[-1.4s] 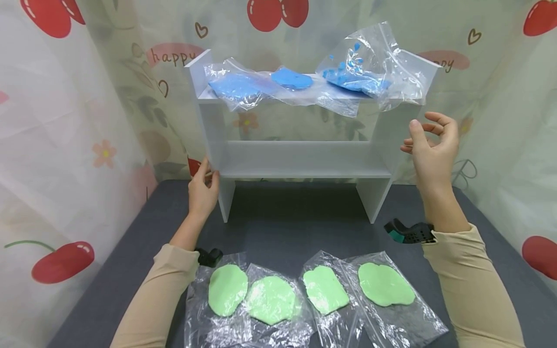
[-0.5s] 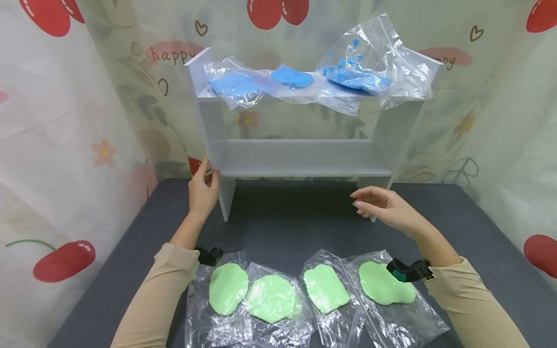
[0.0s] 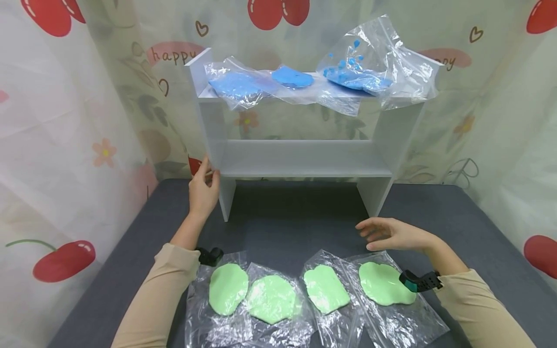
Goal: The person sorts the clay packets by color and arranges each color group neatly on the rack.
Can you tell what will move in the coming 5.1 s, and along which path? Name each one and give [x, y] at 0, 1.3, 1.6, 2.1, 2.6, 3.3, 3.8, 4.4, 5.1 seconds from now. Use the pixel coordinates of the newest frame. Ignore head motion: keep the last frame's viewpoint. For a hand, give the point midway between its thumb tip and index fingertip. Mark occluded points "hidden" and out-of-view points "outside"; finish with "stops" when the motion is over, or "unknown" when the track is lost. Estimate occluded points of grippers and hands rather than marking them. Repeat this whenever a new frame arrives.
green clay packet: [386, 284] [382, 283] [381, 282] [379, 280] [374, 270] [380, 242] [370, 230] [357, 218] [343, 212]
right hand: [359, 235] [364, 258] [363, 256] [362, 254] [358, 245] [374, 221] [369, 210] [358, 200] [347, 194]

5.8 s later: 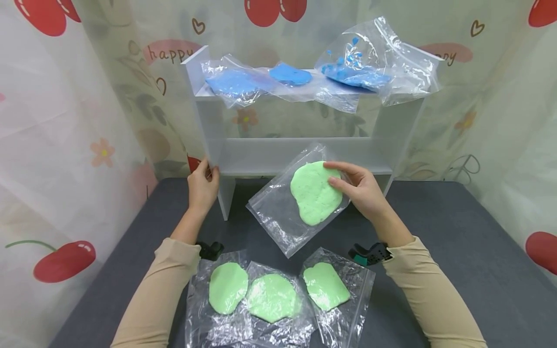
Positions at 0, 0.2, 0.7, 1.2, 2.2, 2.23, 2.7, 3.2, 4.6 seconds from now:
green clay packet: [316, 191] [312, 184] [301, 165] [298, 164] [271, 166] [270, 166] [260, 164] [253, 161] [245, 159]
right hand: [326, 174] [322, 167] [314, 151] [315, 151] [284, 168] [283, 168] [272, 172] [260, 174] [262, 191]

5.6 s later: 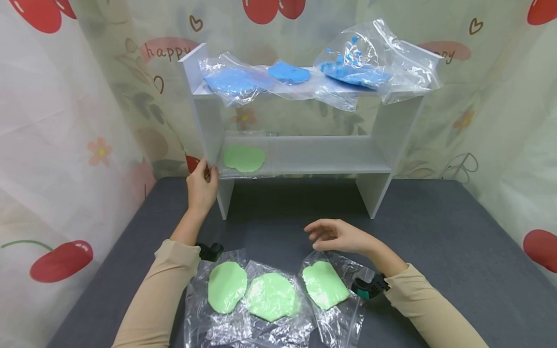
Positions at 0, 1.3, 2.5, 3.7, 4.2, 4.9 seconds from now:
green clay packet: [325, 285] [325, 285] [328, 276] [332, 251] [333, 239] [331, 223]
right hand: [308, 236] [316, 264] [318, 254] [330, 230] [333, 218] [336, 203]

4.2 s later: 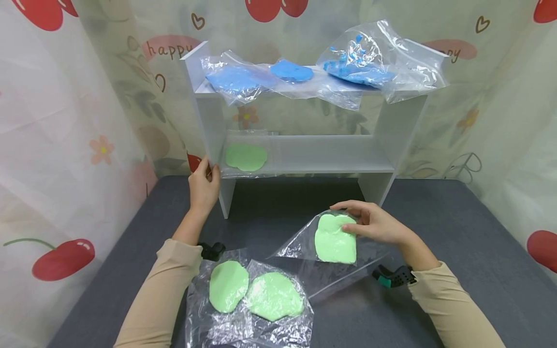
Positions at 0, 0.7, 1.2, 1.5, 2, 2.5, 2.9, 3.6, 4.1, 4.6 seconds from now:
green clay packet: [335, 239] [334, 223] [334, 214] [334, 207] [333, 197] [335, 180] [337, 168] [343, 157] [344, 151] [333, 150]
right hand: [335, 218] [338, 203] [340, 193] [341, 188] [342, 179] [344, 170] [348, 161] [355, 153] [355, 151] [340, 151]

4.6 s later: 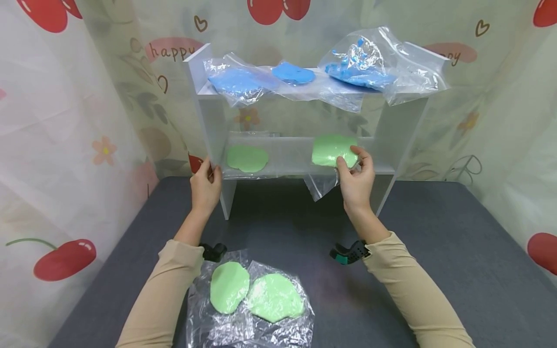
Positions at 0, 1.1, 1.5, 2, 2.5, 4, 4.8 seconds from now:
green clay packet: [334, 152] [298, 157] stops
right hand: [341, 153] [310, 154] [305, 157] [300, 159] [300, 160] [315, 186] [299, 228]

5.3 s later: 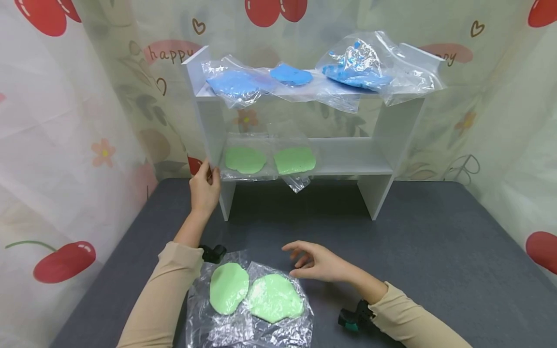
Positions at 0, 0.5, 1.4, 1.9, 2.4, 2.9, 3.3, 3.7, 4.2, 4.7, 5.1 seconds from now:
green clay packet: [275, 298] [275, 298] [275, 295] [281, 286] [286, 275] [292, 262] [299, 249] [300, 244] [302, 236] [302, 231] [303, 228]
right hand: [286, 257] [282, 270] [279, 281] [285, 275] [291, 267] [297, 255] [305, 243] [308, 239] [312, 232] [314, 228] [316, 225]

